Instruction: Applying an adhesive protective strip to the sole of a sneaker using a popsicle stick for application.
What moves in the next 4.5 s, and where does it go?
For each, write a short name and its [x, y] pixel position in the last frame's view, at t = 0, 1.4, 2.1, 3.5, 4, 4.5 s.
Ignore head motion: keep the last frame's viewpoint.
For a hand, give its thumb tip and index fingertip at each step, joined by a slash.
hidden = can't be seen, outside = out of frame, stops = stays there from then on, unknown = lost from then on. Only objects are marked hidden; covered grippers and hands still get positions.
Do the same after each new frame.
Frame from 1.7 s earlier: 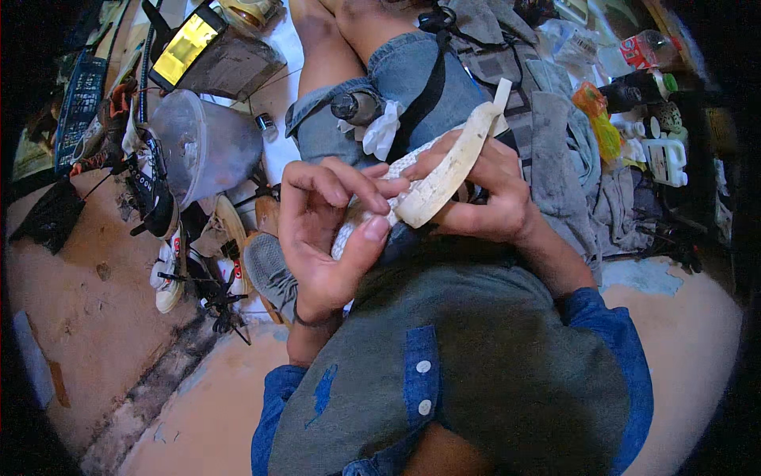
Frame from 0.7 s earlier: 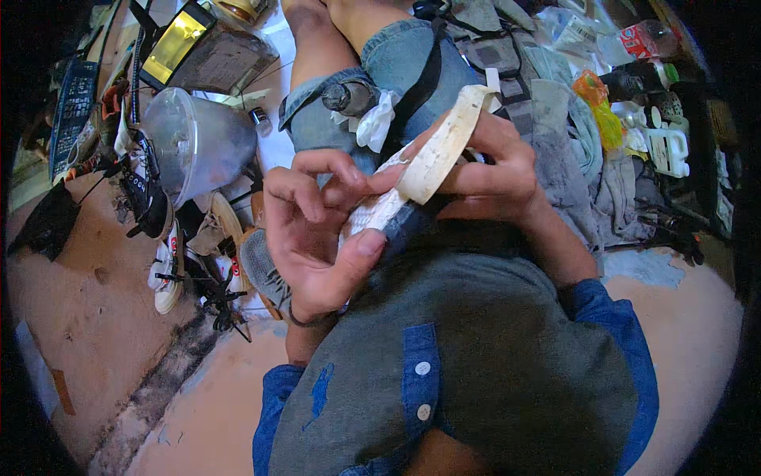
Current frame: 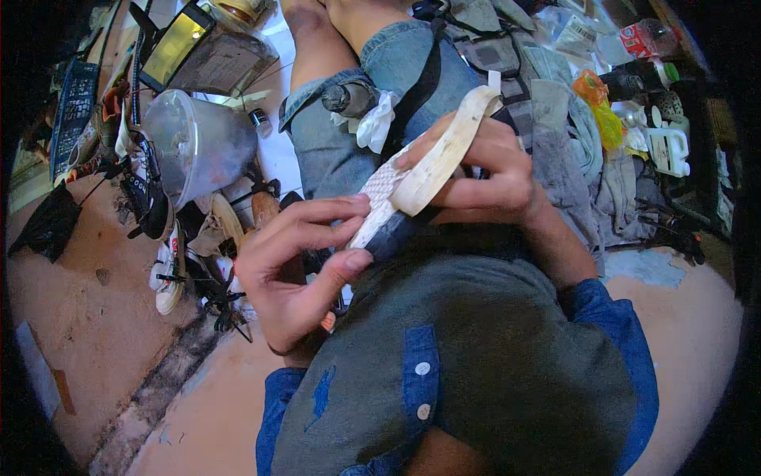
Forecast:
black sneaker with white stripes and a cream sole strip: [410, 205] [410, 198] [414, 181] [404, 178] stops
left hand: [369, 254]/[354, 226] [280, 207]/[281, 202] [303, 204]/[295, 196] [336, 218]/[325, 206] [336, 209]/[327, 201] [294, 194]/[296, 193]
right hand: [432, 213]/[427, 189] [438, 213]/[431, 180] [438, 204]/[432, 162] [420, 195]/[411, 153] stops

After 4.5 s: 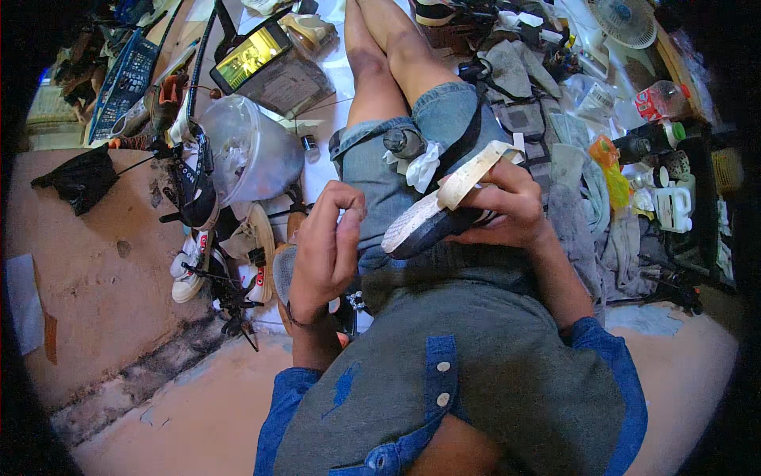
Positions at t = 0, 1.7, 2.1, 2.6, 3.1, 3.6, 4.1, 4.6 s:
left hand: [353, 212]/[355, 211] [390, 243]/[386, 230] [383, 229]/[374, 226] [412, 233]/[401, 227] [404, 237]/[400, 230] [407, 236]/[397, 231] [402, 249]/[397, 236] [415, 242]/[404, 230]
right hand: [454, 235]/[456, 198] [453, 235]/[449, 204] [451, 237]/[439, 205] [453, 246]/[438, 218] [453, 245]/[436, 217] [451, 247]/[434, 217] [453, 248]/[442, 221] [454, 248]/[443, 219]

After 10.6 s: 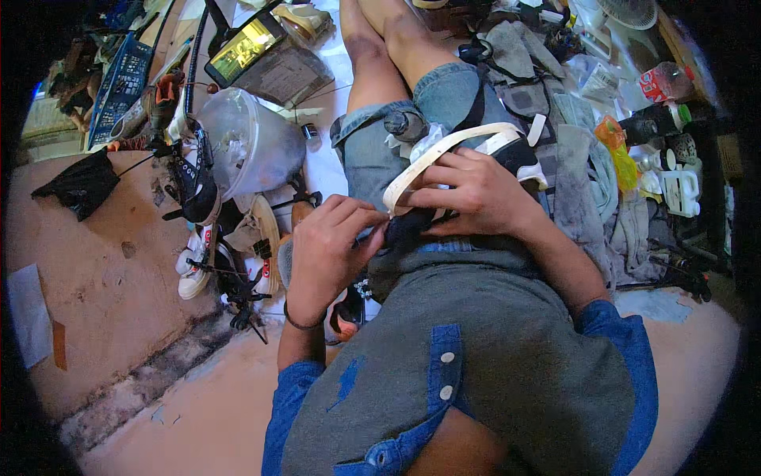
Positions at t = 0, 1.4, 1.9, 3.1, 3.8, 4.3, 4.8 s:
black sneaker with white stripes and a cream sole strip: [449, 190] [443, 193] [446, 192] [448, 196] [433, 236] stops
left hand: [377, 229]/[379, 216] [377, 224]/[381, 208] [373, 231]/[376, 212] [422, 244]/[401, 179] [413, 279]/[405, 233] [414, 261]/[392, 217] [417, 263]/[391, 241]
right hand: [435, 228]/[413, 201] [441, 224]/[423, 192] [438, 225]/[418, 198] [452, 223]/[456, 151] [443, 253]/[435, 218] [440, 250]/[429, 212] [440, 250]/[430, 212]

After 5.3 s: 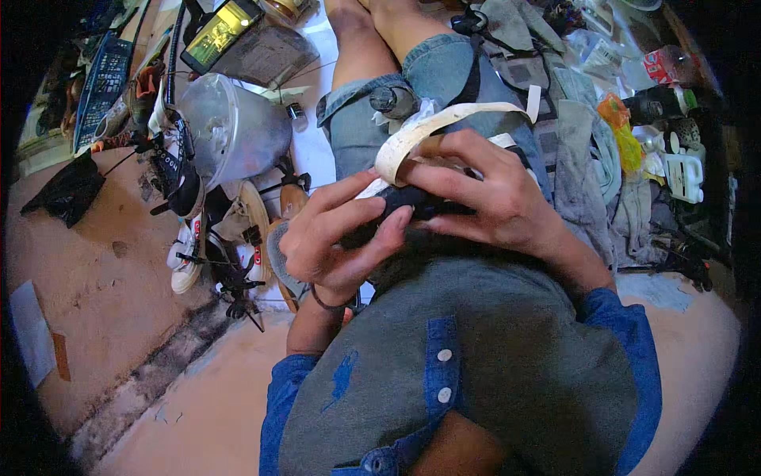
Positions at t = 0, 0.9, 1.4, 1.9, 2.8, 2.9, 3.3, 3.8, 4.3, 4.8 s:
black sneaker with white stripes and a cream sole strip: [419, 202] [428, 197] [457, 153] [459, 169] [452, 191] [456, 200] [447, 216] [483, 170] [495, 168] [494, 155]
left hand: [408, 210]/[373, 194] [381, 268]/[317, 248] [266, 161]/[277, 117] [415, 150]/[375, 41] [378, 59]/[395, 15] [381, 96]/[415, 34] [413, 67]/[406, 39] [422, 11]/outside [455, 146]/[447, 65] [460, 158]/[433, 74]
right hand: [432, 221]/[401, 168] [440, 224]/[436, 160] [493, 103]/[470, 72] [466, 111]/[444, 97] [464, 156]/[437, 113] [469, 169]/[437, 117] [469, 205]/[428, 140] [490, 108]/[448, 94] [509, 88]/[457, 98] [515, 83]/[475, 76]

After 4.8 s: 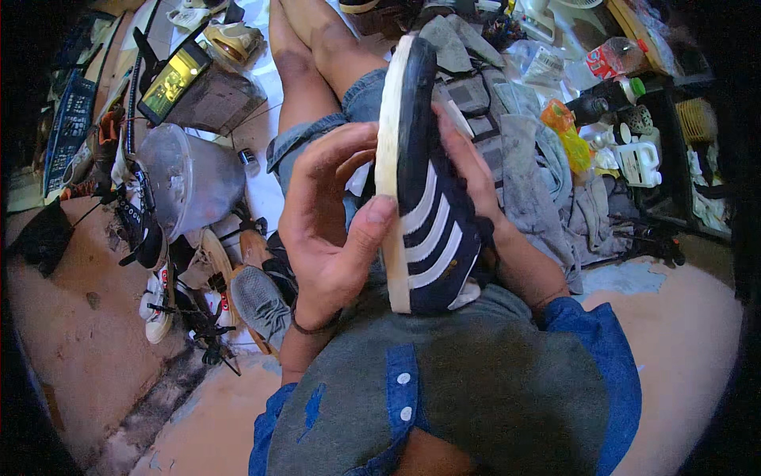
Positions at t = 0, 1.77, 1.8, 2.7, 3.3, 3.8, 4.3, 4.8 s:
black sneaker with white stripes and a cream sole strip: [426, 190] [401, 214] [401, 214] [377, 209] [366, 298] [408, 303] [430, 283] [276, 362]
left hand: [386, 202]/[357, 123] [356, 276]/[359, 173] [356, 268]/[355, 169] [327, 266]/[297, 168] [222, 272]/[368, 121] [185, 322]/[407, 84] [442, 384]/[452, 206] [250, 435]/[217, 374]
right hand: [445, 114]/[408, 111] [427, 177]/[403, 140] [425, 176]/[402, 140] [388, 180]/[371, 138] [406, 311]/[352, 231] [428, 313]/[358, 240] [468, 289]/[406, 195] [500, 215]/[493, 189]

